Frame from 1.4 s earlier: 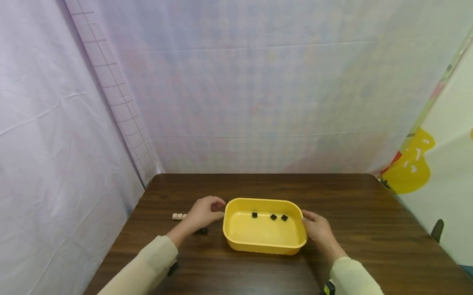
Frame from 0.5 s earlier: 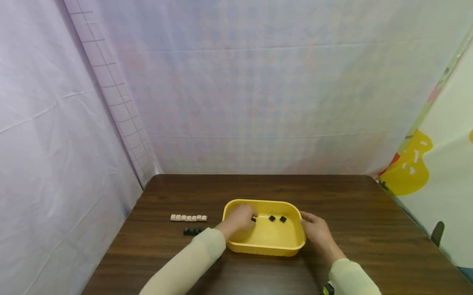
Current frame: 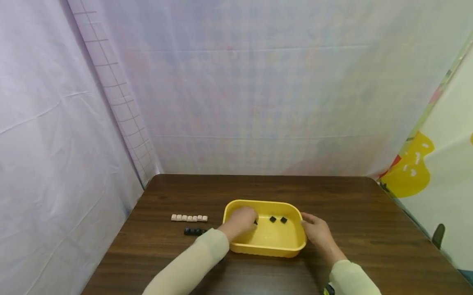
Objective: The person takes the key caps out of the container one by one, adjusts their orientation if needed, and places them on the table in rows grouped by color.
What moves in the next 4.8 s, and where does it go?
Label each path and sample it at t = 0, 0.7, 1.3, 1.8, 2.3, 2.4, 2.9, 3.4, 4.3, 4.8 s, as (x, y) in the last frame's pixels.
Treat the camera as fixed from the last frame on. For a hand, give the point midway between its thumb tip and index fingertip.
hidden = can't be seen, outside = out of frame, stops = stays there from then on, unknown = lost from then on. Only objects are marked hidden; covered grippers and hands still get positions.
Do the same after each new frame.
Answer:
black key cap: (256, 222) (249, 215) (235, 209) (202, 209) (179, 222) (179, 223) (181, 230) stops
left hand: (260, 223) (258, 215) (244, 208) (212, 208) (189, 221) (189, 223) (190, 229) (189, 229) (245, 207) (277, 216)

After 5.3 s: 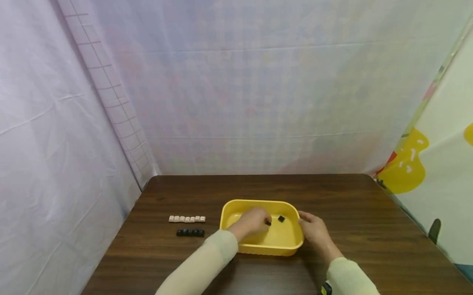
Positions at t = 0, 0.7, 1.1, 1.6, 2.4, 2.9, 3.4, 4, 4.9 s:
black key cap: (268, 223) (269, 225) (259, 219) (247, 212) (212, 209) (180, 217) (172, 230) (173, 233) (174, 234)
left hand: (275, 222) (276, 223) (269, 221) (256, 212) (221, 207) (190, 216) (182, 228) (182, 230) (249, 208)

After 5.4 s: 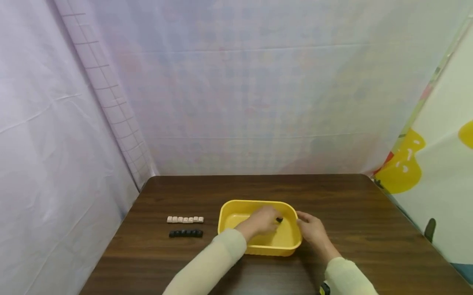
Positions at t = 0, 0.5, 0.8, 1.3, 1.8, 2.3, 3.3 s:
black key cap: (279, 220) (277, 224) (277, 226) (266, 219) (239, 209) (220, 208) (165, 223)
left hand: (284, 220) (282, 223) (279, 226) (274, 219) (250, 209) (229, 206) (176, 222)

